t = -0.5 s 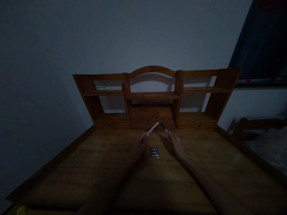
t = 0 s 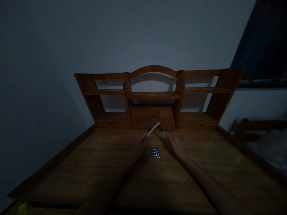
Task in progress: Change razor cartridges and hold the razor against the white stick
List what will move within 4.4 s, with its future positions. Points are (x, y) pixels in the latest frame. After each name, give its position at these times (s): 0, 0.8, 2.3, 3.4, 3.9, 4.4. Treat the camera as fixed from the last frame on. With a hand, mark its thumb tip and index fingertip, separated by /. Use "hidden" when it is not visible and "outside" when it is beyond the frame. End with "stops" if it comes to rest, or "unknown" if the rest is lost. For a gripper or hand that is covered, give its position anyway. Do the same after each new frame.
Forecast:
silver and black razor handle: (165, 133) (165, 133) (165, 133) (167, 131) (170, 129) (167, 132)

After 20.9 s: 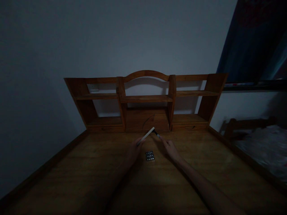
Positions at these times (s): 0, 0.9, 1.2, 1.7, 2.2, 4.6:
white stick-like brush: (147, 135) (148, 136) (144, 133) (148, 134) (146, 134) (137, 142)
right hand: (161, 138)/(163, 148) (161, 137)/(165, 147) (162, 136)/(165, 147) (163, 135)/(167, 145) (164, 135)/(168, 145) (163, 137)/(159, 142)

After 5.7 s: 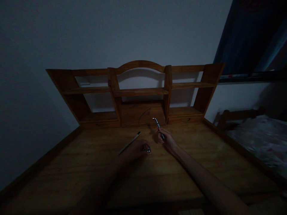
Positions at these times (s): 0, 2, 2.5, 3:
silver and black razor handle: (159, 128) hidden (153, 137) (153, 139)
razor cartridge: (148, 150) (143, 136) (145, 135) (147, 136)
left hand: (149, 153)/(150, 149) (143, 135)/(143, 134) (145, 138)/(145, 134) (146, 140)/(147, 136)

